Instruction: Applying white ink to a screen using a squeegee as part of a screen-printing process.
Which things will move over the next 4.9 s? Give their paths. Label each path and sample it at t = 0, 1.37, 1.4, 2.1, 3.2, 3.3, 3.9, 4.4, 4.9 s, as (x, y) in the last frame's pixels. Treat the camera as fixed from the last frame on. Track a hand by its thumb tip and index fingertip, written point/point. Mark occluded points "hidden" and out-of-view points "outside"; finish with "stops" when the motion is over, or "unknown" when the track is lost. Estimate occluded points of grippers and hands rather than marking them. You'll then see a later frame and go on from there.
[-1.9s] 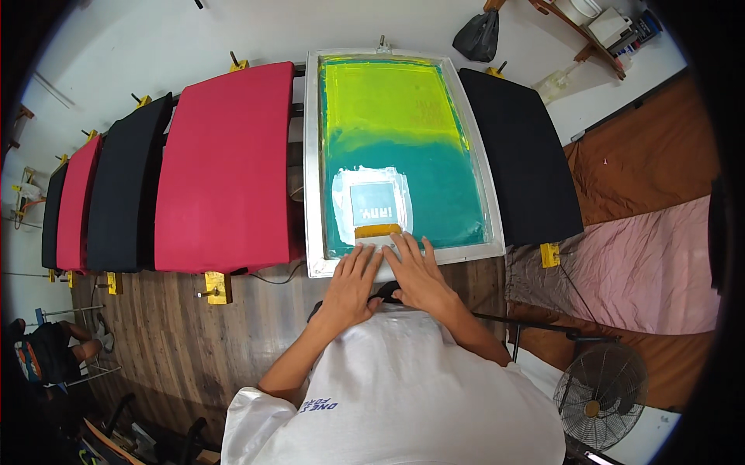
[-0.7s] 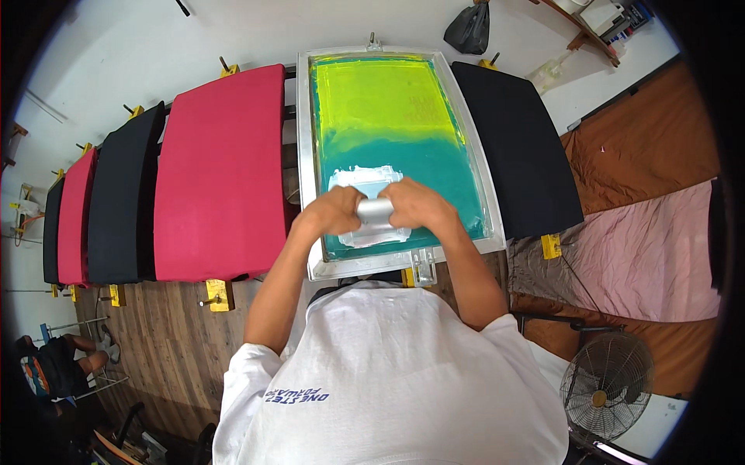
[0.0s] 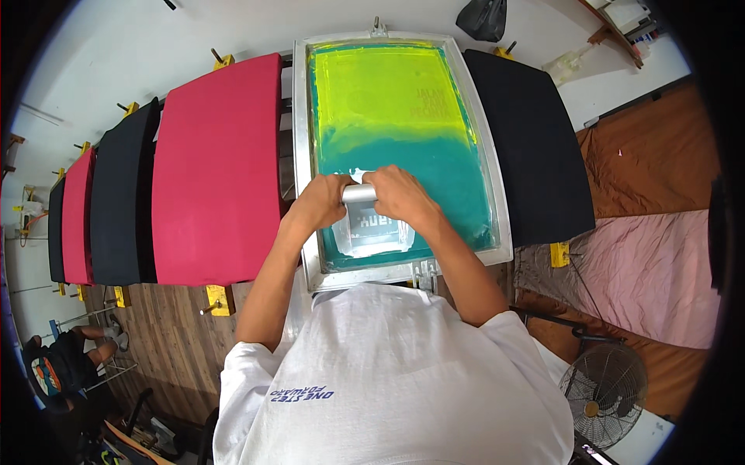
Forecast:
metal-handled squeegee: (360, 193) (395, 240) (396, 240) (371, 236) (370, 213) (373, 225) (365, 211) (370, 261) (371, 222)
left hand: (335, 206)/(351, 191) (368, 248)/(384, 233) (368, 247)/(384, 232) (345, 251)/(366, 223) (346, 225)/(365, 200) (350, 237)/(369, 211) (345, 226)/(362, 196) (359, 277)/(365, 241) (349, 231)/(366, 206)
right hand: (383, 199)/(372, 191) (414, 247)/(404, 234) (414, 247)/(403, 234) (392, 245)/(375, 227) (394, 214)/(378, 202) (396, 225)/(381, 213) (392, 214)/(376, 200) (391, 258)/(376, 244) (393, 227)/(375, 205)

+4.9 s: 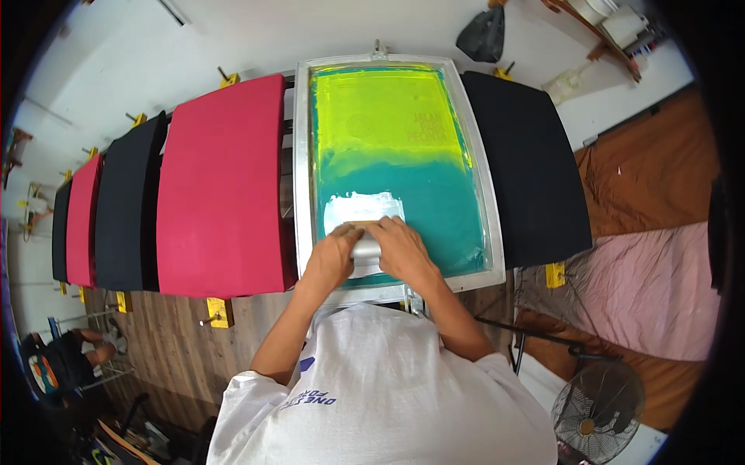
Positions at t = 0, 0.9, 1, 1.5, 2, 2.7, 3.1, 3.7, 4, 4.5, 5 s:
metal-handled squeegee: (365, 245) (377, 259) (377, 273) (360, 228) (372, 264) (390, 275) (377, 233) (390, 232) (379, 277) (370, 231) (373, 277)
left hand: (344, 253)/(361, 230) (355, 268)/(370, 244) (356, 283)/(370, 260) (341, 238)/(354, 219) (350, 272)/(366, 251) (364, 287)/(376, 262) (356, 250)/(365, 223) (365, 244)/(381, 226) (360, 290)/(374, 262) (349, 245)/(362, 222) (352, 288)/(369, 263)
right hand: (387, 250)/(369, 229) (397, 265)/(381, 243) (399, 280)/(383, 259) (382, 232)/(368, 218) (397, 264)/(379, 251) (408, 278)/(384, 258) (398, 239)/(378, 222) (409, 241)/(392, 221) (403, 285)/(387, 265) (393, 236)/(376, 222) (397, 279)/(379, 261)

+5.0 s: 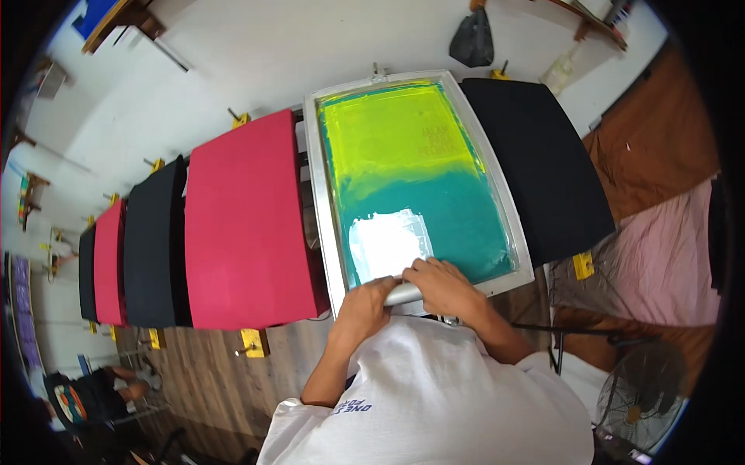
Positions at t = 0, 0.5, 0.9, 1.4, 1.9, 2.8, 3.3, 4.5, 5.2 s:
metal-handled squeegee: (402, 292) (397, 285) (385, 251) (398, 297) (390, 255) (396, 255) (404, 255) (402, 250) (397, 240)
left hand: (382, 305)/(396, 279) (376, 306)/(388, 276) (379, 267)/(382, 248) (379, 315)/(388, 284) (370, 271)/(380, 248) (375, 274)/(387, 248) (378, 274)/(388, 255) (382, 270)/(388, 246) (375, 254)/(386, 235)
right hand: (425, 292)/(406, 276) (416, 291)/(402, 274) (412, 259)/(398, 248) (418, 301)/(403, 285) (413, 259)/(395, 245) (419, 260)/(401, 246) (424, 260)/(404, 246) (422, 253)/(403, 238) (418, 240)/(401, 229)

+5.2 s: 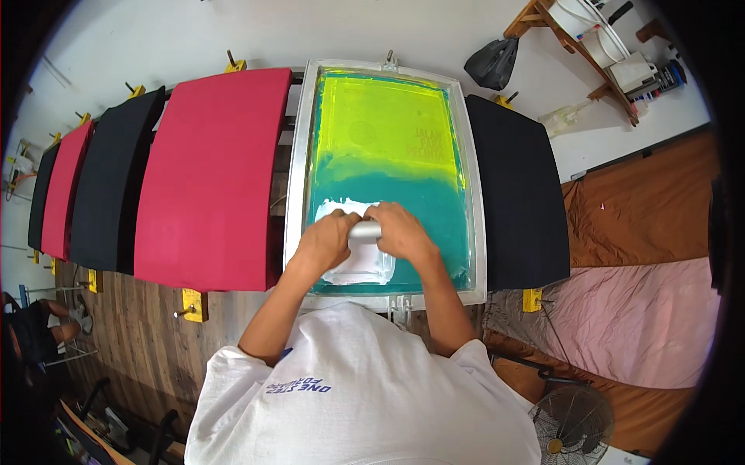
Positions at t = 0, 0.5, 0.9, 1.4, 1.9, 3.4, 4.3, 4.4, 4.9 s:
metal-handled squeegee: (364, 230) (364, 280) (361, 221) (361, 238) (361, 272) (372, 249) (371, 258) (368, 278) (373, 220)
left hand: (340, 239)/(355, 222) (339, 285)/(357, 266) (335, 227)/(350, 215) (338, 244)/(354, 225) (337, 282)/(354, 256) (348, 262)/(365, 241) (351, 270)/(364, 247) (353, 286)/(365, 263) (350, 234)/(357, 223)
right hand: (385, 236)/(370, 220) (387, 284)/(371, 265) (383, 228)/(369, 214) (383, 245)/(369, 226) (382, 281)/(370, 259) (390, 258)/(375, 237) (390, 269)/(373, 246) (390, 288)/(373, 265) (388, 230)/(374, 214)

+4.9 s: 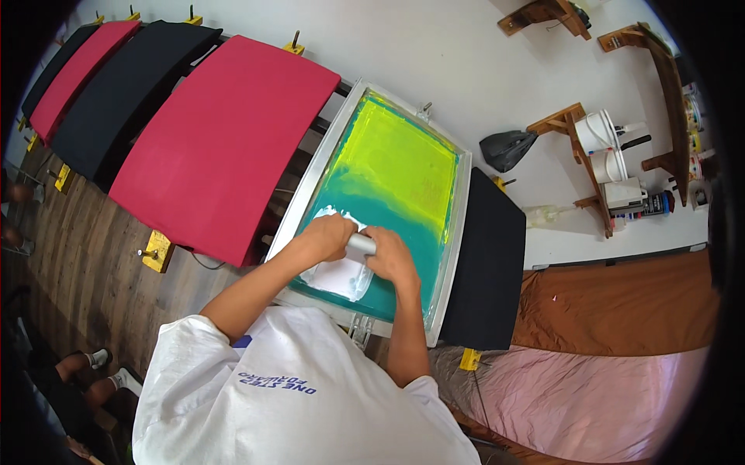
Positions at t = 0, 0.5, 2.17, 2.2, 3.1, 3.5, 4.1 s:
metal-handled squeegee: (361, 243) (342, 296) (330, 292) (330, 296) (329, 283) (332, 266) (342, 230)
left hand: (336, 246)/(345, 239) (320, 300)/(337, 284) (304, 298)/(333, 282) (305, 299)/(334, 283) (305, 285)/(330, 273) (306, 270)/(336, 253) (327, 235)/(339, 225)
right hand: (371, 256)/(363, 237) (357, 308)/(347, 283) (344, 313)/(342, 285) (345, 314)/(342, 286) (349, 295)/(342, 280) (348, 279)/(347, 261) (359, 249)/(353, 235)

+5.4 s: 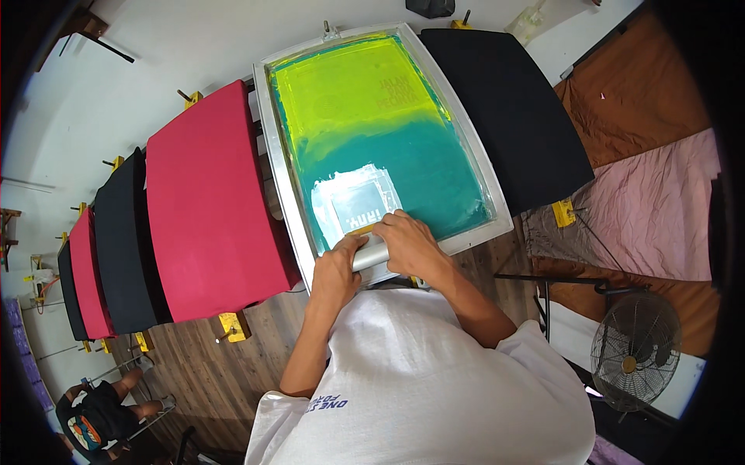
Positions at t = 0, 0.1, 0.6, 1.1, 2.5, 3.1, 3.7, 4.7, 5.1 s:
metal-handled squeegee: (369, 250) (369, 250) (384, 255) (384, 255) (361, 242) (361, 239) (381, 242) (386, 244) (387, 240)
left hand: (351, 271)/(362, 240) (352, 272)/(362, 241) (359, 281)/(370, 246) (366, 286)/(372, 249) (342, 262)/(352, 234) (363, 257)/(352, 233) (391, 262)/(371, 239) (379, 265)/(377, 236) (376, 264)/(375, 233)
right hand: (396, 250)/(382, 235) (396, 251)/(382, 237) (415, 274)/(410, 243) (441, 276)/(444, 279) (417, 271)/(423, 277) (417, 269)/(425, 270) (435, 270)/(439, 275) (435, 272)/(444, 277) (433, 272)/(446, 281)

